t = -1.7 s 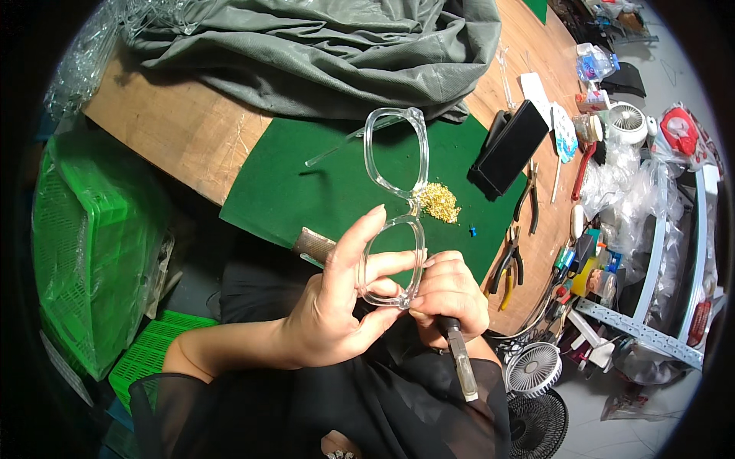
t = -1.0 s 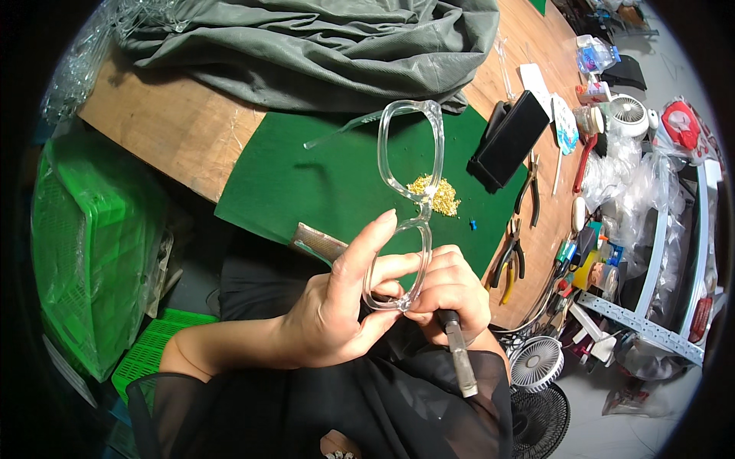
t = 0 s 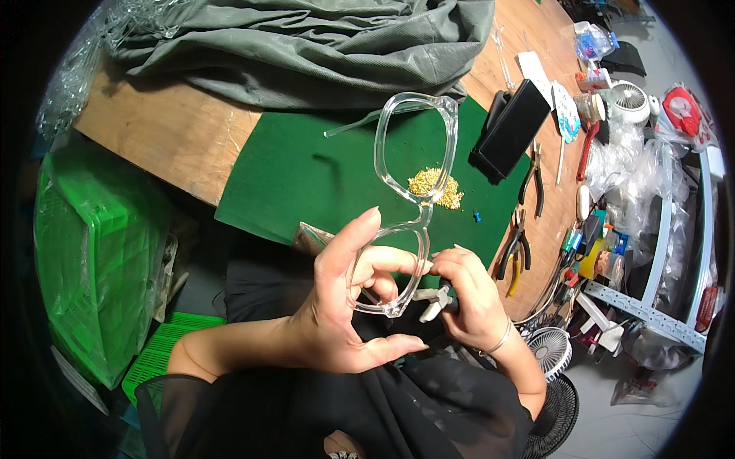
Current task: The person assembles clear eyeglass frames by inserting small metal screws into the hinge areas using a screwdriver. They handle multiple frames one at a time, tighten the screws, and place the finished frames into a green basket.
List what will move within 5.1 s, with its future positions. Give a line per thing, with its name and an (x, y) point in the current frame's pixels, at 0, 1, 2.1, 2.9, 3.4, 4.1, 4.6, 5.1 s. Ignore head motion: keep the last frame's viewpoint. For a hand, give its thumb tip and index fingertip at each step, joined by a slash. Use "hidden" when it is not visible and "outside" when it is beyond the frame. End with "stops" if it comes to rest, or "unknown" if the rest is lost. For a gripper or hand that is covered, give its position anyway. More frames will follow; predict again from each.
clear eyeglass frame: (425, 212) (448, 252) (405, 197) (408, 191) (407, 192) (427, 209) stops
black-handled pliers with white jaws: (441, 299) (431, 310) (418, 236) (428, 209) (471, 318) (469, 332) (471, 329) (474, 322)
left hand: (418, 347)/(363, 199) (420, 339)/(406, 258) (382, 290)/(347, 186) (399, 301)/(362, 184) (402, 305)/(368, 195) (399, 315)/(383, 209) stops
right hand: (439, 298)/(432, 268) (433, 300)/(430, 278) (426, 246)/(429, 201) (422, 216)/(431, 209) (404, 287)/(417, 284) (402, 313)/(417, 301) (402, 318)/(415, 305) (400, 312)/(417, 303)

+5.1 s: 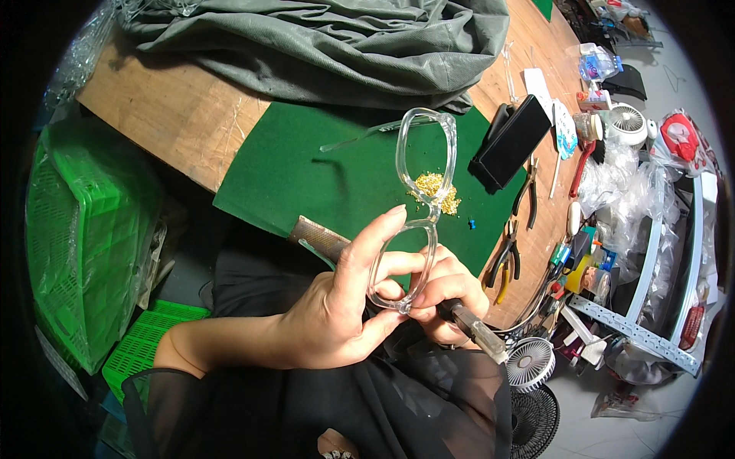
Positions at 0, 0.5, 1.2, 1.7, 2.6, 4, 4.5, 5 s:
clear eyeglass frame: (434, 212) (436, 222) (452, 257) (453, 265) (450, 265) (458, 296) (455, 282) (461, 295)
black-handled pliers with white jaws: (470, 322) (436, 298) (425, 315) (425, 319) (423, 312) hidden (430, 315) (425, 284)
left hand: (398, 312)/(393, 210) (414, 348)/(390, 216) (416, 346)/(422, 255) (411, 349)/(428, 264) (406, 348)/(418, 262) (407, 327)/(432, 299) (410, 340)/(421, 297) (404, 323)/(435, 299)
right hand: (398, 310)/(416, 301) (428, 301)/(425, 269) (421, 320)/(412, 281) (418, 322)/(412, 288) (421, 315)/(413, 278) (418, 306)/(419, 289) (419, 307)/(418, 276) (413, 306)/(414, 283)

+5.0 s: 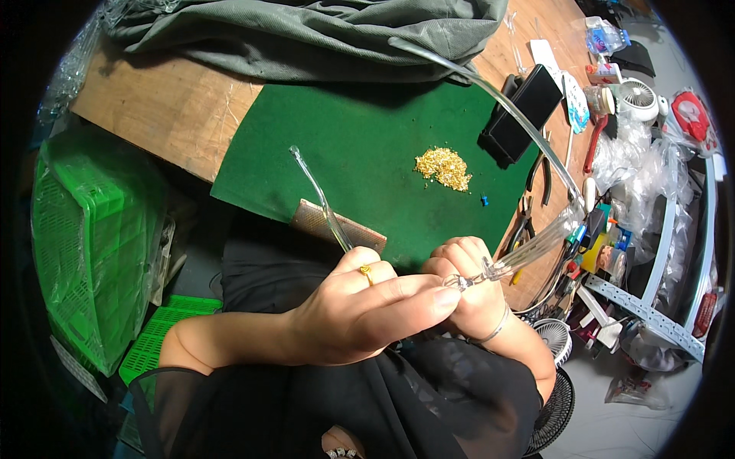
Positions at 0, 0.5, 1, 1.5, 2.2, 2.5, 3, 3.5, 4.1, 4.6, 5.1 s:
clear eyeglass frame: (475, 279) (419, 147) (382, 146) (331, 178) (407, 291) (410, 304) (412, 312) (409, 311) (403, 312) (401, 309) (397, 306)
black-handled pliers with white jaws: (437, 266) (431, 238) (411, 219) (443, 188) (496, 263) (482, 308) (494, 312) (489, 308) (456, 311) (448, 302) (452, 297)
left hand: (415, 309)/(447, 283) (423, 308)/(358, 135) (371, 262)/(300, 127) (368, 319)/(275, 122) (402, 296)/(418, 239) (410, 319)/(423, 254) (407, 333)/(426, 271) (403, 333)/(422, 272) (400, 326)/(414, 289) (398, 312)/(409, 282) (398, 308)/(407, 268)
right hand: (425, 289)/(425, 265) (427, 245)/(428, 222) (423, 231)/(422, 189) (432, 200)/(440, 192) (448, 246)/(462, 241) (417, 266)/(440, 258) (422, 286)/(443, 273) (421, 284)/(443, 273) (431, 333)/(428, 322) (424, 322)/(439, 320) (428, 316)/(427, 305)

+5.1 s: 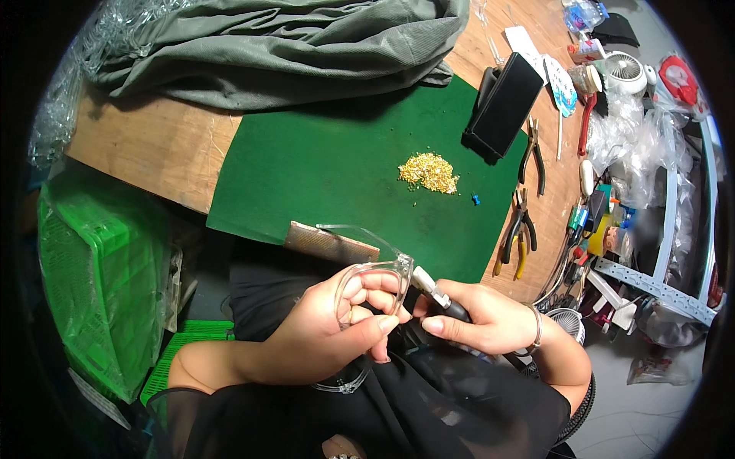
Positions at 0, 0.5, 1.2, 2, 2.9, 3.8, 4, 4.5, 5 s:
clear eyeglass frame: (389, 318) (364, 307) (376, 305) (405, 320) (408, 329) (406, 328) (400, 328) (396, 328) (395, 325)
black-handled pliers with white jaws: (447, 304) (435, 220) (424, 199) (484, 307) (487, 314) (486, 281) (486, 275) (446, 324) (444, 320)
left hand: (390, 321)/(397, 280) (363, 313)/(369, 260) (377, 312)/(384, 261) (400, 335)/(413, 287) (401, 347)/(419, 292) (401, 346)/(416, 292) (396, 346)/(410, 292) (393, 341)/(405, 321) (392, 334)/(399, 296)
right hand: (423, 325)/(423, 314) (427, 227)/(431, 198) (420, 214)/(426, 203) (415, 289)/(430, 278) (418, 297)/(434, 284) (419, 291)/(431, 277) (442, 296)/(437, 275) (422, 345)/(417, 333) (413, 336)/(421, 332)

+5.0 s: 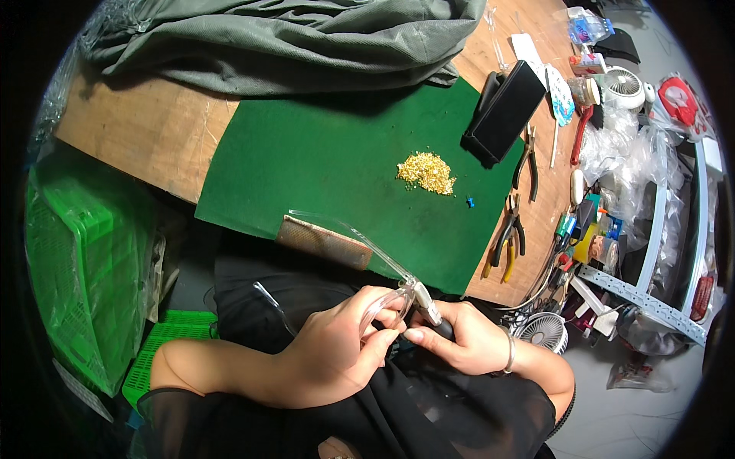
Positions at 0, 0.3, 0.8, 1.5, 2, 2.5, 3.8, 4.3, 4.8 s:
clear eyeglass frame: (389, 325) (389, 320) (386, 322) (362, 339) (354, 341) (324, 272) (341, 287) stops
black-handled pliers with white jaws: (436, 320) (437, 314) (435, 310) (430, 241) (434, 259) (420, 206) (469, 330) stops
left hand: (386, 334)/(393, 296) (391, 333)/(395, 294) (380, 326)/(392, 295) (370, 335)/(395, 265) (355, 381)/(376, 303) (364, 288)/(344, 261) (400, 325)/(402, 266) stops
right hand: (406, 336)/(413, 331) (408, 331)/(410, 325) (411, 325)/(412, 303) (408, 258)/(412, 237) (412, 269)/(413, 246) (417, 216)/(422, 203) (396, 311)/(412, 297) (394, 314)/(409, 304) (395, 313)/(411, 305)

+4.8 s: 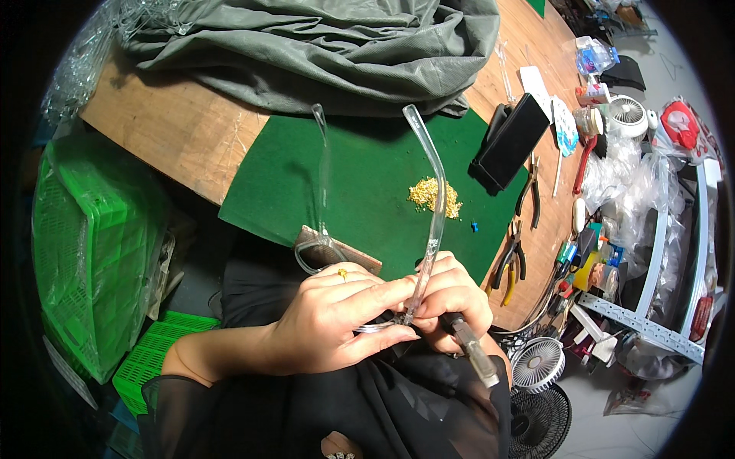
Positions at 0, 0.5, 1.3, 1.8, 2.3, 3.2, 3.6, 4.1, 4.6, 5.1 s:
clear eyeglass frame: (355, 294) (355, 294) (357, 294) (352, 291) (348, 291) (350, 257) (354, 250) (362, 281) (361, 288) (362, 293)
black-handled pliers with white jaws: (466, 337) (467, 339) (433, 315) (427, 328) (419, 330) (429, 246) (418, 211) (467, 333) (471, 341) (474, 341)
left hand: (405, 335)/(414, 276) (401, 335)/(413, 284) (389, 333)/(413, 296) (389, 337)/(407, 315) (391, 357)/(409, 319) (379, 319)/(382, 268) (381, 318)/(380, 261) (408, 327)/(417, 265) (409, 332)/(420, 277) (408, 339)/(420, 278)
right hand: (402, 316)/(417, 309) (403, 317)/(418, 309) (430, 314)/(421, 286) (422, 320)/(421, 299) (406, 319)/(416, 303) (424, 255)/(430, 228) (415, 222)/(424, 213) (413, 302)/(429, 297) (407, 315)/(422, 307) (408, 319)/(424, 311)

